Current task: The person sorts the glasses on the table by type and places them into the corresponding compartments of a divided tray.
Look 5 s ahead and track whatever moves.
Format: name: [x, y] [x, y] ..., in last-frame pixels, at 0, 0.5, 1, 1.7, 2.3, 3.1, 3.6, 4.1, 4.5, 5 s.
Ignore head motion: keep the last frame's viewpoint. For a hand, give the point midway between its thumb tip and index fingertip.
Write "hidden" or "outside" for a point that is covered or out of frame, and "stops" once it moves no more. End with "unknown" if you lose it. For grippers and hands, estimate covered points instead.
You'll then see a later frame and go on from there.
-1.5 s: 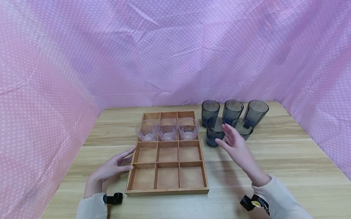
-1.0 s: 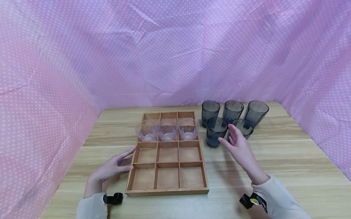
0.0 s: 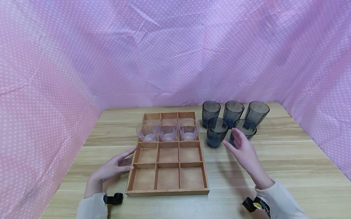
dark gray glass: [217, 132] [217, 132] [216, 131] [213, 133] [215, 132] [177, 136] [153, 141] [147, 141] [146, 144] [144, 147]
right hand: [229, 135] [224, 131] [219, 126] [215, 127] [217, 127] [176, 131] [151, 136] [144, 136] [143, 139] [141, 145]

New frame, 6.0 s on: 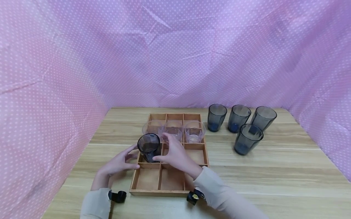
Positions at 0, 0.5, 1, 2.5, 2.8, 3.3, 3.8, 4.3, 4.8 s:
dark gray glass: [247, 139] [247, 139] [247, 139] [248, 139] [249, 139] [239, 140] [215, 140] [195, 141] [181, 141]
right hand: [155, 146] [189, 140] [235, 132] [253, 136] [254, 135] [243, 136] [218, 136] [197, 137] [182, 138]

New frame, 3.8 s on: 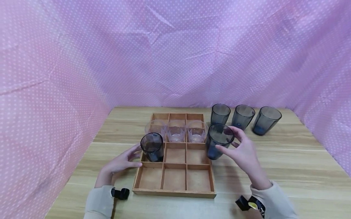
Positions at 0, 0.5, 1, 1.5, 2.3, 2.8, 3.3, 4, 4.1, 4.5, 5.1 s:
dark gray glass: [219, 141] [198, 141] [183, 141] [178, 144] [177, 147] stops
right hand: [221, 137] [200, 137] [185, 139] [179, 141] [178, 144] [178, 145] [189, 141] [210, 134] [213, 134] [222, 131] [226, 122]

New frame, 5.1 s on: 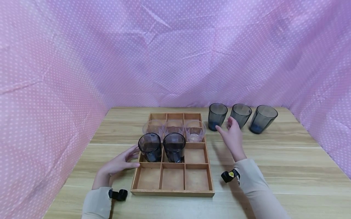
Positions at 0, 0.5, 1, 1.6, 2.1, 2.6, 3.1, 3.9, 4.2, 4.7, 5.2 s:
dark gray glass: [217, 117] [217, 117] [217, 117] [217, 117] [217, 120] [222, 125] [225, 130] [212, 134] [206, 136] [200, 140] [200, 142]
right hand: [223, 122] [222, 116] [220, 112] [219, 112] [221, 115] [226, 120] [230, 126] [216, 130] [209, 132] [203, 137] [203, 139]

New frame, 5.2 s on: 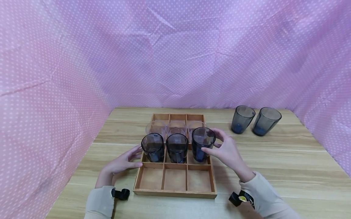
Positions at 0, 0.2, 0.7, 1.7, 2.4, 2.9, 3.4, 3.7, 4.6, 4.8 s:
right hand: [205, 140] [206, 141] [204, 144] [210, 143] [226, 143] [235, 140] [247, 130] [250, 125] [247, 114] [246, 115]

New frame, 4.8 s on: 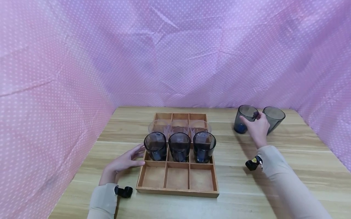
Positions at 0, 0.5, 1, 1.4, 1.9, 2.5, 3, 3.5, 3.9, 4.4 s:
dark gray glass: [245, 119] [247, 122] [247, 131] [243, 139] [239, 149] [228, 155] [207, 156] [185, 157] [173, 158] [158, 162]
right hand: [249, 114] [251, 118] [253, 127] [249, 137] [243, 147] [232, 154] [212, 154] [188, 155] [175, 155] [158, 159]

